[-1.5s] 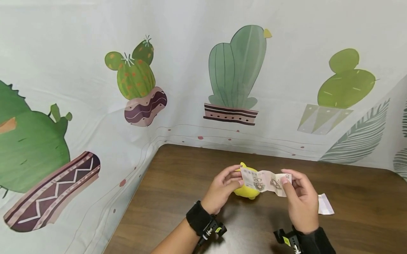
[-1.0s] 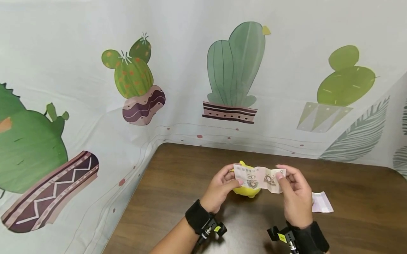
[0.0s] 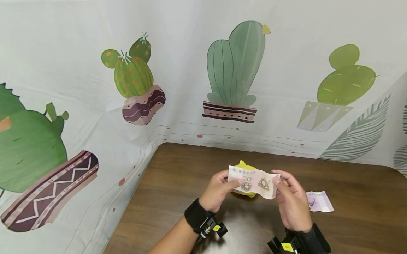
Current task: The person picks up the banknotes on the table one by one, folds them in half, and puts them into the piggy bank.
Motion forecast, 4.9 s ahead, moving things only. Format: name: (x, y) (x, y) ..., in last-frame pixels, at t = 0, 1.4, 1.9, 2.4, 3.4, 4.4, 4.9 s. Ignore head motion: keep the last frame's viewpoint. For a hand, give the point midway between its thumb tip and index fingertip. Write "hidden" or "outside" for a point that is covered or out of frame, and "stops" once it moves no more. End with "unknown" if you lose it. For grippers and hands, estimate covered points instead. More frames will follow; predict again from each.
pinkish-brown 20 yuan banknote: (254, 181) (252, 185) (249, 187) stops

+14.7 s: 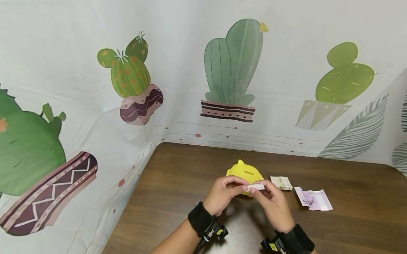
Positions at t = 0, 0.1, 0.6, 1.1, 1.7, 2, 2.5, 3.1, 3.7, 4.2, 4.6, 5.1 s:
pinkish-brown 20 yuan banknote: (254, 187) (254, 187) (258, 184) (257, 184) (258, 184) (261, 182) (261, 176) (259, 169) (257, 169) (256, 169) stops
left hand: (245, 185) (245, 186) (245, 186) (245, 188) (245, 188) (243, 185) (236, 177) (235, 176) (236, 176) stops
right hand: (248, 187) (250, 187) (254, 184) (253, 184) (253, 184) (255, 182) (254, 176) (252, 169) (251, 169) (251, 170) (250, 170) (248, 172)

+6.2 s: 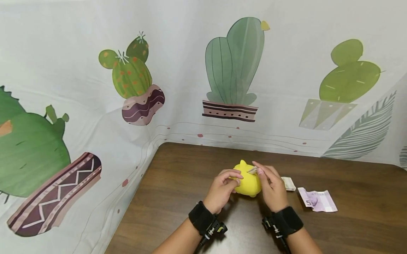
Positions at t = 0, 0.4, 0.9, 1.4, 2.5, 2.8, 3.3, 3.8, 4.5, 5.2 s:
right hand: (254, 167) (251, 170) (250, 173) (249, 174) stops

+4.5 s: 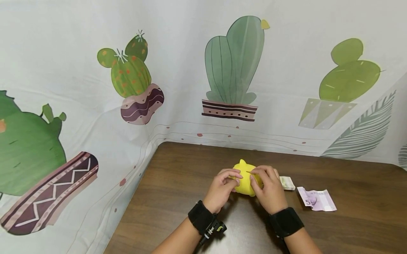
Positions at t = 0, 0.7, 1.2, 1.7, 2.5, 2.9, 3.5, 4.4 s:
left hand: (237, 180) (237, 179) (237, 179) (237, 179) (238, 179) (238, 179) (235, 173) (225, 160)
right hand: (248, 176) (250, 176) (251, 176) (251, 175) (259, 174) (275, 179) (293, 188) (302, 196)

